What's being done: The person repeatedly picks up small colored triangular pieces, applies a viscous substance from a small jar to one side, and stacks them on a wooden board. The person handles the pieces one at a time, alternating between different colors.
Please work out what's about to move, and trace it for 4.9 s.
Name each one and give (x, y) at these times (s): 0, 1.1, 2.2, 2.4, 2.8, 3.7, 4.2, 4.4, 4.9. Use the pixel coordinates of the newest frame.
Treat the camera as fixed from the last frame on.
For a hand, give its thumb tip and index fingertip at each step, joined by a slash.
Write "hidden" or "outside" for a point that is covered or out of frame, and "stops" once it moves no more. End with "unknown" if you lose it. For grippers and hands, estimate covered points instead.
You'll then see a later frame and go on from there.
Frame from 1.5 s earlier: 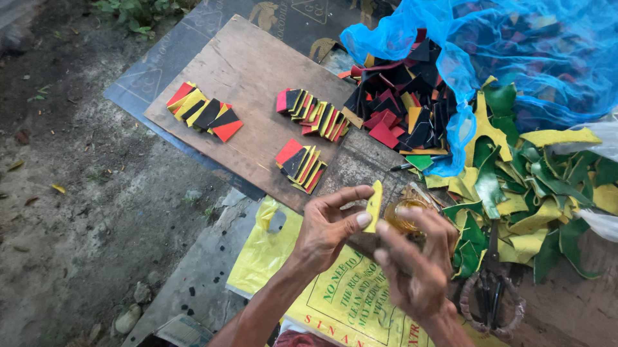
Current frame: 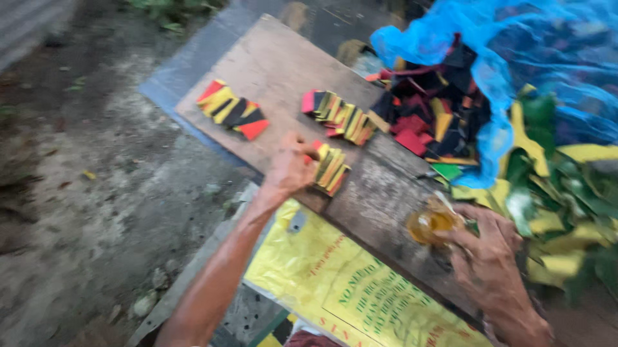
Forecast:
small red and black piece: (252, 124) (291, 140) (391, 235) (389, 233) (387, 228) (392, 235) (383, 216) stops
left hand: (314, 164)/(318, 157) (284, 145)/(278, 139) (386, 245)/(392, 225) (386, 241)/(390, 222) (382, 237)/(386, 215) (385, 242)/(389, 221) (381, 227)/(379, 203) stops
right hand: (457, 252)/(440, 235) (442, 250)/(440, 236) (406, 250)/(409, 214) (409, 254)/(406, 223) (402, 257)/(404, 233) (419, 254)/(415, 213) (397, 263)/(403, 233) (397, 262)/(404, 236) (402, 273)/(399, 234)

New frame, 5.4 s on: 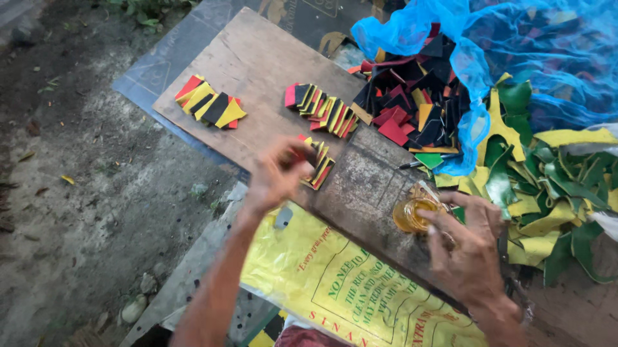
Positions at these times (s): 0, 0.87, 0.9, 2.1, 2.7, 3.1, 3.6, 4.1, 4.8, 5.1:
yellow triangular piece: (231, 114) (231, 114) (231, 114) (281, 144) (338, 196) (390, 214) (392, 219) (383, 205) (389, 221) (373, 202)
left hand: (311, 170)/(312, 154) (295, 153)/(295, 138) (294, 151)/(294, 136) (278, 155)/(276, 147) (339, 197)/(342, 172) (380, 219)/(380, 199) (383, 229)/(389, 203) (376, 216)/(379, 191) (384, 229)/(390, 203) (369, 215)/(371, 190)
right hand: (432, 230)/(422, 215) (431, 237)/(423, 222) (430, 236)/(423, 221) (422, 231)/(422, 216) (428, 225)/(486, 177) (409, 230)/(419, 196) (402, 233)/(404, 198) (408, 236)/(400, 227) (405, 228)/(398, 197) (394, 244)/(386, 223)

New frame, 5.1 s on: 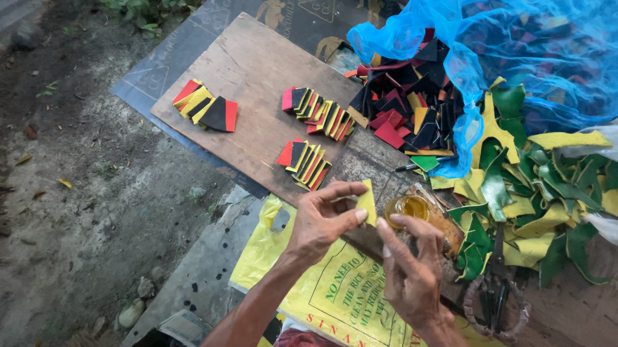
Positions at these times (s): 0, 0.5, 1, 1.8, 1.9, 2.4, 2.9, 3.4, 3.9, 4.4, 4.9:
yellow triangular piece: (367, 203) (299, 153) (287, 156) stops
black piece with red band: (220, 114) (220, 114) (220, 114) (220, 114) (220, 115) (276, 144) (332, 190) (370, 212) (371, 218) (369, 216) (366, 213)
left hand: (364, 216)/(366, 191) (293, 154)/(300, 145) (259, 151)/(266, 137) (227, 128)/(208, 110) (227, 128)/(209, 109) (266, 154)/(260, 147) (329, 197)/(341, 188) (370, 229)/(375, 200) (373, 232)/(377, 204) (370, 229)/(374, 201) (368, 228)/(370, 198)
right hand: (389, 245)/(380, 224) (447, 235)/(428, 213) (430, 235)/(409, 208) (434, 237)/(418, 221) (431, 237)/(418, 218) (422, 231)/(419, 218) (434, 226)/(467, 188) (392, 233)/(401, 198) (394, 238)/(392, 211) (385, 245)/(390, 218) (390, 248)/(395, 227)

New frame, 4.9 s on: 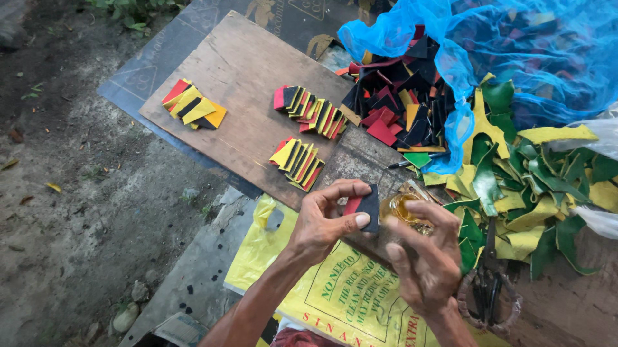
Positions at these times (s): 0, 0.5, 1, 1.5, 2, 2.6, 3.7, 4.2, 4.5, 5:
black piece with red band: (363, 207) (360, 203) (368, 218) (340, 190) (281, 144) (278, 146) stops
yellow triangular piece: (200, 112) (200, 112) (200, 112) (200, 112) (200, 112) (200, 112) (239, 131) (355, 220) (361, 219) (369, 226)
left hand: (365, 223)/(367, 193) (362, 215)/(363, 188) (370, 233)/(375, 203) (344, 203)/(342, 177) (280, 153)/(287, 138) (278, 155)/(278, 146) (241, 140)/(234, 137) (353, 220)/(357, 192) (357, 221)/(355, 200) (365, 236)/(370, 205)
right hand: (387, 242)/(391, 221) (384, 259)/(384, 233) (392, 237)/(390, 197) (384, 259)/(369, 245) (433, 232)/(414, 214) (424, 233)/(413, 216) (424, 227)/(435, 191) (373, 229)/(382, 199) (388, 231)/(392, 202) (385, 234)/(383, 204)

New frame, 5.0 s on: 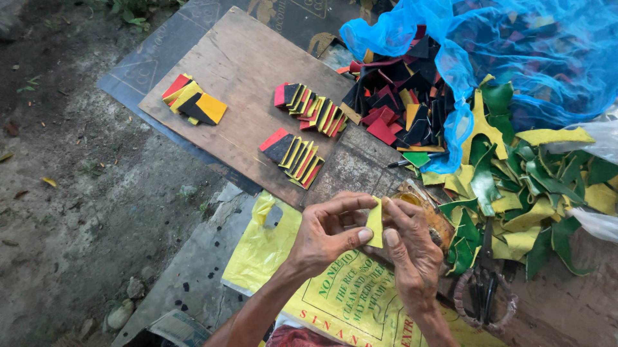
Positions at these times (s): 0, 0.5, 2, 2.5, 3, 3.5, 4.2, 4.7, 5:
yellow triangular piece: (375, 224) (376, 224) (373, 213) (356, 195) (289, 144) (293, 141) (285, 146) stops
left hand: (369, 234)/(374, 204) (369, 232)/(375, 204) (369, 225)/(372, 197) (352, 202)/(348, 179) (288, 144)/(291, 134) (281, 142)/(291, 133) (226, 128)/(207, 105) (223, 125)/(205, 104) (222, 125)/(208, 106)
right hand: (389, 232)/(387, 202) (389, 238)/(386, 210) (391, 242)/(384, 205) (369, 252)/(373, 217) (426, 227)/(424, 208) (435, 241)/(411, 205) (440, 231)/(421, 215) (432, 230)/(419, 214) (424, 232)/(415, 215)

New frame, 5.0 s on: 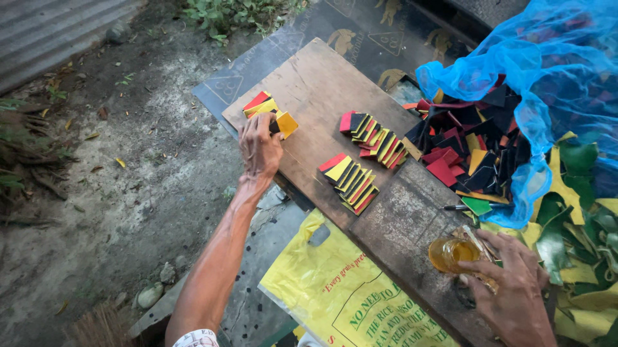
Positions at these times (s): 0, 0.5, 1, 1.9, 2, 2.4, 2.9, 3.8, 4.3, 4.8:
orange and black piece: (283, 124) (326, 181) (404, 237) (424, 257) (424, 256) (418, 250) (416, 246) (358, 177) (337, 159) (337, 165)
left hand: (281, 137)/(274, 118) (311, 182)/(323, 173) (376, 240)/(391, 227) (417, 269)/(425, 243) (417, 267)/(424, 242) (416, 265)/(421, 235) (414, 260)/(418, 232) (360, 193)/(360, 176) (338, 167)/(342, 156) (281, 129)/(272, 117)
right hand: (467, 283)/(460, 263) (468, 279)/(463, 263) (463, 283)/(479, 248) (432, 287)/(443, 251) (432, 290)/(441, 255) (427, 290)/(434, 262) (431, 293)/(435, 277) (474, 281)/(469, 266) (484, 284)/(467, 264) (474, 281)/(466, 264)

